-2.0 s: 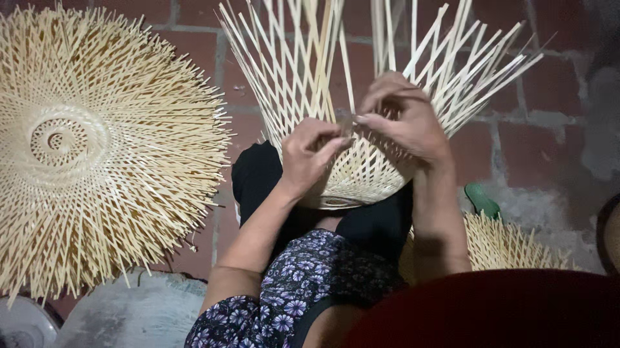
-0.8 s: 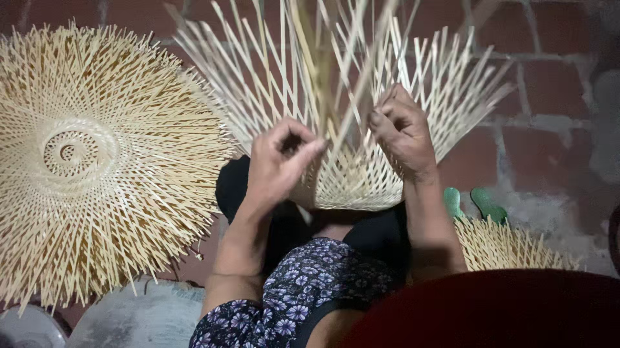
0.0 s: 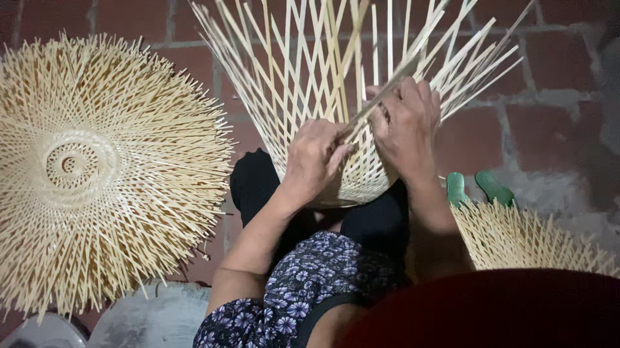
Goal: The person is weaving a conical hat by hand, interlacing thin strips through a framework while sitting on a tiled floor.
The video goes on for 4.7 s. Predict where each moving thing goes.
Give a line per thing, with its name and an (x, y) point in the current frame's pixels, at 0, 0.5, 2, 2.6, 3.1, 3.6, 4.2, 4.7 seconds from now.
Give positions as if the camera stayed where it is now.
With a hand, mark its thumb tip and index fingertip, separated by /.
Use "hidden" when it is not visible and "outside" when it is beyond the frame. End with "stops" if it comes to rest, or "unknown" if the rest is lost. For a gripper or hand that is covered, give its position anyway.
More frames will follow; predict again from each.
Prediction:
left hand: (352, 147)/(344, 134) (356, 151)/(350, 145) (340, 140)/(338, 134) (342, 143)/(339, 137) (330, 115)/(323, 90) (337, 106)/(340, 71) (349, 127)/(348, 121) (338, 117)/(331, 112)
right hand: (370, 107)/(374, 95) (350, 128)/(353, 110) (346, 132)/(361, 107) (346, 129)/(353, 118) (350, 113)/(360, 107) (351, 118)/(362, 113) (348, 95)/(360, 91) (345, 96)/(348, 74)

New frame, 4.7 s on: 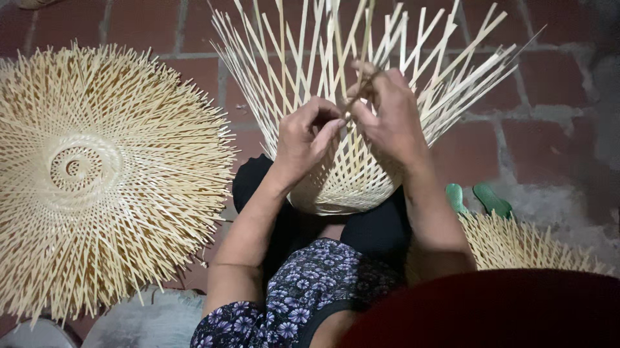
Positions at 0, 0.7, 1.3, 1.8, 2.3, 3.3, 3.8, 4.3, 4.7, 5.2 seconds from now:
woven bamboo hat frame: (349, 159) (344, 160) (345, 160) (350, 158) (359, 153) (331, 160) (418, 218) (486, 263) (480, 303) (488, 307)
left hand: (342, 121)/(336, 116) (337, 83)/(342, 57) (347, 96)/(351, 71) (353, 102)/(347, 58) (341, 138)/(326, 106) (306, 173)/(295, 157) (238, 196)/(229, 188) (251, 186)/(245, 177) (269, 175)/(265, 166) (270, 177)/(268, 170)
right hand: (349, 101)/(353, 79) (343, 109)/(345, 104) (359, 106)/(356, 102) (382, 77)/(385, 74) (356, 72)/(368, 74) (325, 95)/(332, 91) unknown

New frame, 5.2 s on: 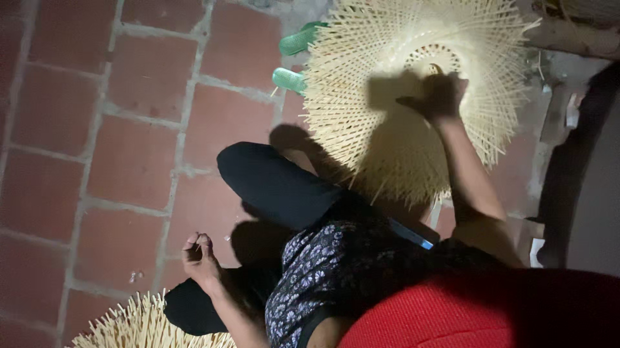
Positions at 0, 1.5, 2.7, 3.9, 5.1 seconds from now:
woven bamboo hat frame: (418, 77) hidden hidden (268, 54) (268, 54)
woven bamboo hat frame: (136, 329) (136, 329) outside (163, 151) (137, 180)
left hand: (202, 235)/(195, 233) (108, 205)/(96, 204) (162, 343)/outside (261, 156)/(243, 153) (111, 173)/(65, 184)
right hand: (391, 101)/(423, 90) (322, 129)/(329, 124) (230, 100)/(212, 85) (180, 150)/(134, 118) (173, 164)/(137, 145)

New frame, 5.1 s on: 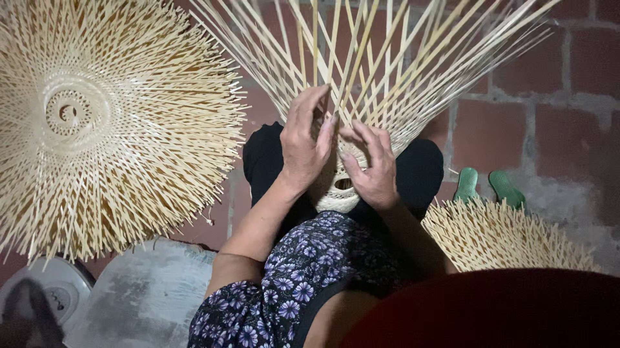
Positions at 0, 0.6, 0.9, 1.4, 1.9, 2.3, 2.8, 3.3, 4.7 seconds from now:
left hand: (334, 116)/(323, 91) (346, 113)/(338, 90) (344, 114)/(336, 105) (339, 107)/(332, 103) (337, 111)/(332, 103) (336, 115)/(337, 106) (331, 107)/(323, 96) (321, 110)/(299, 83) (337, 116)/(331, 112)
right hand: (344, 151)/(357, 123) (373, 111)/(375, 105) (361, 106)/(366, 97) (362, 109)/(367, 100) (344, 91)/(349, 77) (337, 90)/(343, 81) (345, 80)/(361, 45) (346, 73)/(356, 54) (329, 89)/(338, 71)

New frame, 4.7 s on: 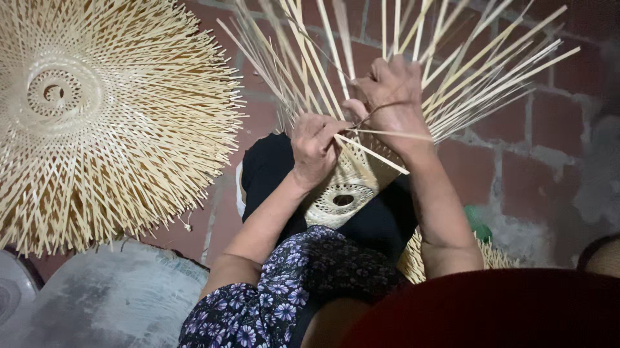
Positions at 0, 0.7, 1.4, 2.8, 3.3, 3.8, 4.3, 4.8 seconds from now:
woven bamboo hat frame: (356, 159) (354, 157) (354, 154) (381, 159) (383, 160) (383, 163) (384, 162) (389, 160)
left hand: (349, 132)/(344, 128) (343, 126)/(341, 124) (338, 120)/(333, 119) (370, 112)/(360, 105) (377, 116)/(376, 97) (382, 115)/(377, 112) (379, 119)/(370, 109) (376, 123)/(371, 116)
right hand: (344, 107)/(355, 93) (350, 85)/(362, 76) (346, 99)/(349, 84) (429, 90)/(430, 95) (418, 86)/(430, 79) (412, 98)/(408, 89) (412, 108)/(415, 101) (459, 98)/(475, 89)

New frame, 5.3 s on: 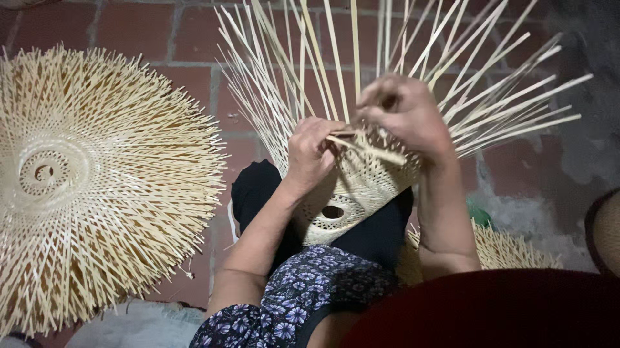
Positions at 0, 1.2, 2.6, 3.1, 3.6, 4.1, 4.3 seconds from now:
woven bamboo hat frame: (366, 172) (357, 180) (353, 168) (340, 166) (363, 165) (375, 171) (376, 170)
left hand: (351, 136)/(348, 130) (337, 141)/(336, 135) (329, 134)/(324, 129) (298, 121)/(289, 102) (334, 119)/(329, 116) (363, 138)/(358, 129) (368, 143)/(365, 123)
right hand: (357, 104)/(360, 95) (328, 116)/(332, 96) (339, 116)/(340, 111) (340, 96)/(355, 94) (414, 81)/(417, 97) (411, 98)/(413, 107) (411, 101)/(414, 105)

